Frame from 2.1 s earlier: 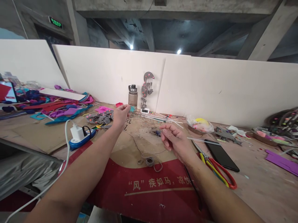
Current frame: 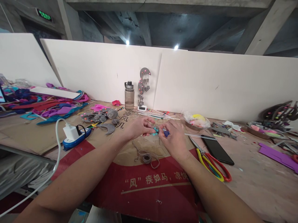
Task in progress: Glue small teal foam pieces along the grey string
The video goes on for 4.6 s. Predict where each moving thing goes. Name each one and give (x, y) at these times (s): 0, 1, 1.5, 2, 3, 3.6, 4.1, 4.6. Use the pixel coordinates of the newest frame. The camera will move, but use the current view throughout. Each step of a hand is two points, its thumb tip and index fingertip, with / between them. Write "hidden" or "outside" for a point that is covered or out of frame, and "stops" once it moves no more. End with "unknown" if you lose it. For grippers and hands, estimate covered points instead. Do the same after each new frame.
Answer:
blue hot glue gun: (166, 133) (166, 133) (166, 133) (166, 133) (166, 133) (166, 133) (162, 132) (171, 115)
small teal foam piece: (156, 130) (155, 135) (154, 130) (153, 127) (155, 125) (149, 117) (144, 111) (144, 113)
left hand: (157, 132)/(154, 124) (156, 138)/(156, 129) (153, 129)/(150, 128) (152, 124)/(151, 126) (154, 122)/(153, 124) (148, 114)/(146, 115) (144, 110)/(141, 111) (145, 112)/(142, 113)
right hand: (162, 129)/(161, 131) (161, 128)/(160, 130) (163, 128)/(158, 130) (159, 127)/(156, 135) (157, 131)/(156, 131) (160, 127)/(160, 134) (165, 138)/(166, 140) (166, 125)/(169, 118)

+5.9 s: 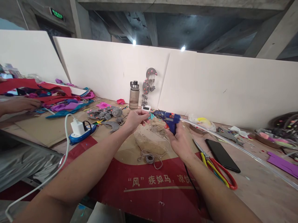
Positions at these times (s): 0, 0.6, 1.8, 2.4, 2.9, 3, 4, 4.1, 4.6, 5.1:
blue hot glue gun: (170, 119) (171, 119) (173, 119) (172, 119) (171, 119) (171, 119) (172, 128) (171, 132) (177, 134) hidden
small teal foam piece: (152, 116) (152, 116) (150, 114) (152, 115) (152, 116) (152, 116) (155, 118) (156, 120) (158, 124) (159, 125)
left hand: (153, 115)/(149, 116) (153, 115)/(149, 116) (150, 113)/(148, 114) (152, 114)/(150, 115) (153, 115)/(150, 116) (152, 114)/(150, 116) (153, 118)/(152, 119) (155, 119)/(153, 120) (155, 123)/(156, 123) (157, 124)/(157, 124)
right hand: (168, 128)/(170, 117) (168, 128)/(170, 118) (168, 127)/(171, 119) (168, 127)/(170, 118) (168, 127)/(170, 119) (168, 128)/(170, 119) (168, 134)/(173, 136) (170, 133)/(176, 136) (156, 127)/(164, 125) (162, 126)/(163, 127)

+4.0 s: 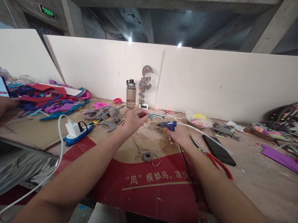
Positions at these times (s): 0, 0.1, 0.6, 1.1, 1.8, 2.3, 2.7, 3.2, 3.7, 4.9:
blue hot glue gun: (169, 126) (169, 129) (174, 131) hidden hidden hidden hidden hidden hidden hidden
small teal foam piece: (151, 116) (152, 118) (155, 122) (156, 123) (156, 124) (156, 124) (155, 125) stops
left hand: (150, 116)/(149, 117) (151, 117)/(150, 118) (152, 121)/(153, 120) (154, 122)/(154, 122) (157, 122)/(155, 123) (156, 123)/(155, 123) (155, 124)/(154, 124) (156, 123)/(154, 125) (151, 118)/(148, 124) (158, 124)/(157, 125)
right hand: (166, 131)/(171, 133) (167, 130)/(174, 133) (153, 125)/(161, 123) (159, 123)/(160, 125) (159, 122)/(159, 126) (158, 123)/(159, 127) (158, 123)/(158, 127) (157, 124)/(157, 127) (161, 124)/(161, 127) (159, 124)/(158, 126)

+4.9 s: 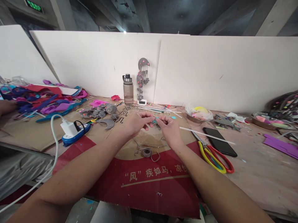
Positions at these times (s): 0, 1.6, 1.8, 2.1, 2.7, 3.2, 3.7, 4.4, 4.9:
blue hot glue gun: hidden (167, 125) (169, 119) (167, 110) (163, 113) stops
small teal foam piece: (155, 122) (139, 108) (141, 109) (141, 107) (144, 108) stops
left hand: (156, 119)/(155, 120) (139, 105)/(136, 108) (141, 106)/(139, 110) (141, 105)/(139, 109) (143, 106)/(142, 109) stops
right hand: (156, 119)/(156, 121) (167, 130)/(170, 131) (168, 125)/(168, 126) (163, 117)/(165, 113) (160, 122)/(159, 117) stops

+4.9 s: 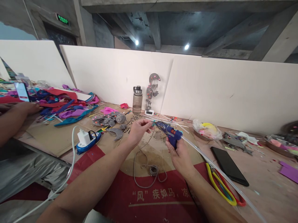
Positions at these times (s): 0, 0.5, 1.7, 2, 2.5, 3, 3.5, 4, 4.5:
blue hot glue gun: (172, 133) (177, 131) (179, 147) stops
small teal foam piece: (154, 124) (155, 124) (158, 130) (159, 130) (157, 132) (158, 134) (159, 134) (159, 138) (162, 139)
left hand: (153, 122)/(153, 125) (154, 123)/(153, 126) (157, 128)/(156, 129) (158, 129)/(156, 130) (158, 130)/(156, 131) (157, 132)/(156, 132) (158, 134)/(157, 134) (160, 137)/(158, 138) (161, 144)/(165, 136)
right hand: (168, 141)/(168, 138) (172, 138)/(172, 136) (160, 132)/(162, 133) (159, 133)/(159, 136) (160, 133)/(161, 136) (162, 132)/(161, 131) (162, 132)/(160, 133) (162, 136)/(161, 138) (165, 136)/(164, 139)

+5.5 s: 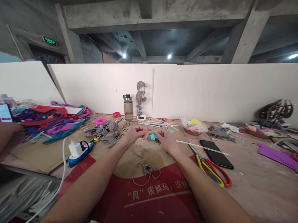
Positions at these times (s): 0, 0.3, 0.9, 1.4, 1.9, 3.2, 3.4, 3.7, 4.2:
left hand: (148, 132)/(146, 132) (147, 132)/(146, 132) (151, 135)/(151, 133) (151, 138)/(150, 140) (151, 140)/(152, 138) (153, 138)/(152, 141) (152, 137)/(150, 140) (153, 138)/(151, 139) (149, 136)/(149, 137)
right hand: (156, 133)/(157, 137) (156, 133)/(157, 136) (156, 134)/(155, 137) (154, 135)/(154, 138) (155, 137)/(154, 139) (153, 137)/(152, 139) (154, 137)/(152, 135) (154, 137)/(152, 138) (154, 136)/(154, 139)

